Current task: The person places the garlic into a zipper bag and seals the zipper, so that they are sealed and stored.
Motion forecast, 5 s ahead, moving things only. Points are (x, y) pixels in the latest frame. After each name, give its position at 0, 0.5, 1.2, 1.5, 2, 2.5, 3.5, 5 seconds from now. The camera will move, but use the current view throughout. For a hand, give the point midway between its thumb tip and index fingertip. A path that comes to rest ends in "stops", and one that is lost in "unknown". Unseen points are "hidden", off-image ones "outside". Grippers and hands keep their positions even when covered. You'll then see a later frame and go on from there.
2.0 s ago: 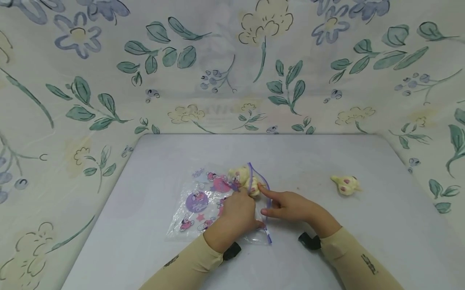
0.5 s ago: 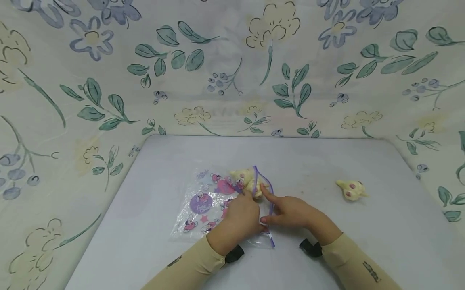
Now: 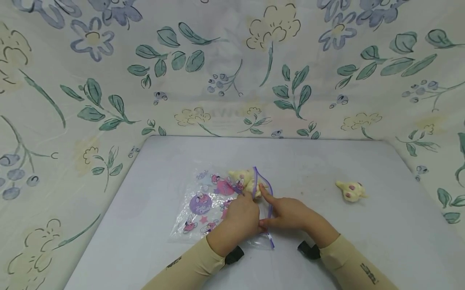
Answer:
pale yellow garlic bulb: (352, 192) (352, 192) (352, 192) (352, 192) (344, 187) (346, 189) (319, 183) (273, 210)
right hand: (247, 204) (247, 203) (253, 196) (276, 177) (328, 187) (331, 194) (302, 183) (264, 211)

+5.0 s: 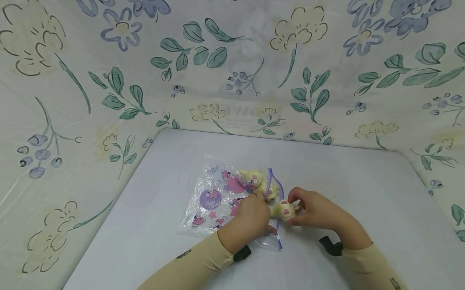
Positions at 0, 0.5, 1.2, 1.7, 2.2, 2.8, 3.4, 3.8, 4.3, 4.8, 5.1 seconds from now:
clear printed zipper bag with purple seal: (230, 203) (229, 203) (230, 202) (231, 202) (242, 186) (239, 186) (239, 185) (244, 182) (256, 181) (260, 183) (264, 183)
pale yellow garlic bulb: (285, 211) (282, 210) (275, 210) (275, 208) (271, 206) (266, 203) (265, 203) (262, 205) (261, 204) (259, 208) (261, 211)
left hand: (253, 220) (253, 220) (255, 219) (256, 219) (261, 204) (249, 225) (238, 234) (230, 236) (222, 226) (212, 220) (212, 222)
right hand: (275, 212) (274, 213) (267, 213) (269, 208) (263, 214) (284, 182) (274, 178) (278, 183) (284, 196) (290, 208) (292, 215)

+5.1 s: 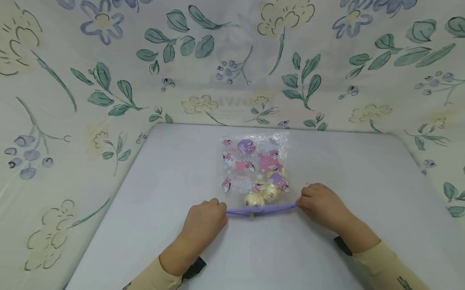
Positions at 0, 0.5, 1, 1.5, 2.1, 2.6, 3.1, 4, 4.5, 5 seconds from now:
pale yellow garlic bulb: (254, 201) (251, 183) (249, 190) (250, 185) hidden hidden hidden hidden hidden hidden
left hand: (208, 214) (207, 199) (209, 215) (209, 209) (209, 212) (208, 213) (207, 213) (209, 213) (209, 211) (209, 203)
right hand: (287, 203) (289, 188) (289, 208) (278, 207) (236, 219) (242, 222) (266, 221) (231, 212) (221, 205) (221, 201)

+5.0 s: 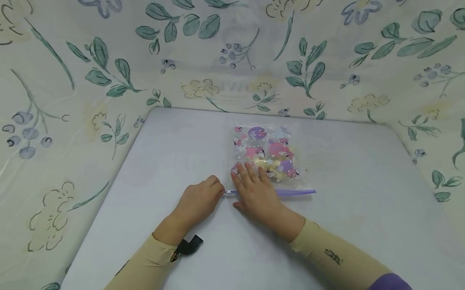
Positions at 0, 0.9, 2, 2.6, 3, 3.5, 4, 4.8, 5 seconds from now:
left hand: (211, 190) (214, 188) (211, 184) (214, 187) (217, 194) (218, 198) stops
right hand: (223, 187) (214, 183) (213, 182) (216, 183) (223, 195) (221, 207) stops

